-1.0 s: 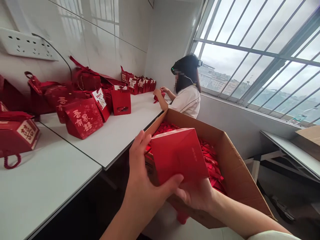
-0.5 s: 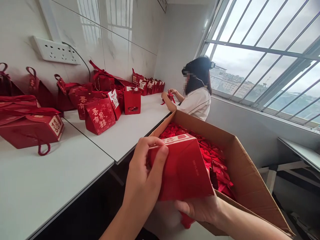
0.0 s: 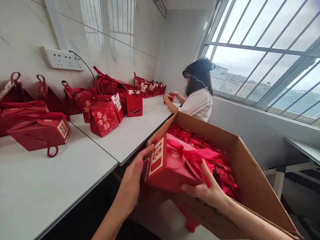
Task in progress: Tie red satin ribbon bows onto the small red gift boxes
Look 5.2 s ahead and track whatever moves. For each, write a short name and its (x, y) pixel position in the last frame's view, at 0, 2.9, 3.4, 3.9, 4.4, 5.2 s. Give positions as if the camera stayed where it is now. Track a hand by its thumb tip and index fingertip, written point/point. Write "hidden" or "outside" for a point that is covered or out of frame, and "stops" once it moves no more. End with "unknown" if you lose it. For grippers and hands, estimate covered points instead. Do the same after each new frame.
left hand: (141, 155)/(154, 149) (151, 205)/(151, 197) unknown
right hand: (183, 184)/(181, 154) (177, 143)/(175, 144) (58, 218)/(56, 221) outside outside outside

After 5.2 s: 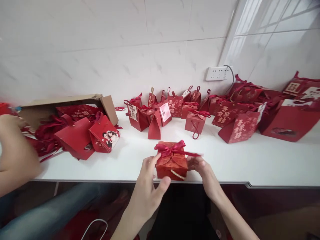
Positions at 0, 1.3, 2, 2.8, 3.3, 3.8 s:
orange-red patterned gift box with gold cord: (171, 161) (178, 162) (179, 162) (181, 163) (191, 164) (215, 178)
left hand: (165, 171)/(160, 153) (161, 145)/(157, 157) (164, 148)/(159, 159) (166, 150)/(164, 156) (210, 187)/(217, 188) (184, 157)/(184, 163)
right hand: (198, 159)/(186, 164) (197, 135)/(195, 149) (188, 150)/(197, 162) (190, 181)/(187, 141) (195, 187)/(217, 147) (222, 212)/(246, 158)

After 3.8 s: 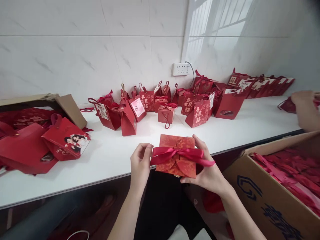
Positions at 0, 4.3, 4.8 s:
small red gift box with ribbon and red cord loop: (166, 114) (152, 139) (150, 143)
left hand: (152, 144)/(153, 150) (149, 171)/(154, 173) (139, 139)/(138, 147)
right hand: (181, 179)/(195, 135) (160, 142)/(161, 118) (154, 123)/(157, 131)

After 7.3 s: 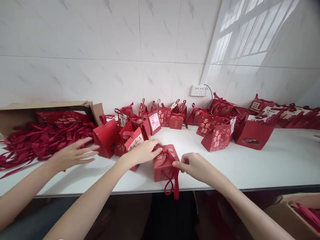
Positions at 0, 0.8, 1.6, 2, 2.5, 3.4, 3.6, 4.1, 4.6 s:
small red gift box with ribbon and red cord loop: (166, 163) (169, 170) (167, 171) (168, 171) (167, 168) (169, 172) (170, 171) (170, 173) (170, 175)
left hand: (163, 148)/(164, 148) (162, 174)/(148, 179) (153, 162)/(143, 169) (148, 156)/(141, 165) (158, 139)/(153, 148) (154, 160)/(145, 169) (154, 161)/(144, 171) (158, 156)/(155, 158) (159, 161)/(159, 161)
right hand: (174, 160)/(185, 170) (180, 151)/(182, 171) (184, 164)/(190, 170) (186, 159)/(193, 165) (189, 153)/(199, 162) (184, 164)/(190, 177) (185, 165)/(190, 177) (171, 154)/(168, 162) (168, 154)/(169, 150)

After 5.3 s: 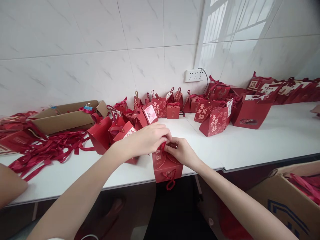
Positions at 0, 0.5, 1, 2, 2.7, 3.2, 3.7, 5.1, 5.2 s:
left hand: (165, 138)/(169, 144) (162, 145)/(163, 146) (163, 144)/(165, 152) (160, 147)/(165, 152) (153, 149)/(156, 158) (158, 157)/(160, 157) (164, 159)/(162, 165) (153, 154)/(150, 165) (153, 153)/(149, 165)
right hand: (163, 146)/(161, 149) (165, 144)/(164, 147) (165, 143)/(165, 146) (170, 147)/(169, 152) (177, 150)/(177, 153) (169, 161)/(178, 160) (171, 158)/(176, 161) (179, 148)/(177, 155) (180, 149)/(179, 156)

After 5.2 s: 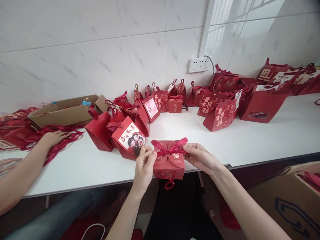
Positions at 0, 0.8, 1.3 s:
left hand: (154, 151)/(150, 162) (146, 138)/(148, 139) (153, 143)/(149, 154)
right hand: (183, 146)/(182, 153) (197, 147)/(199, 159) (169, 135)/(175, 142)

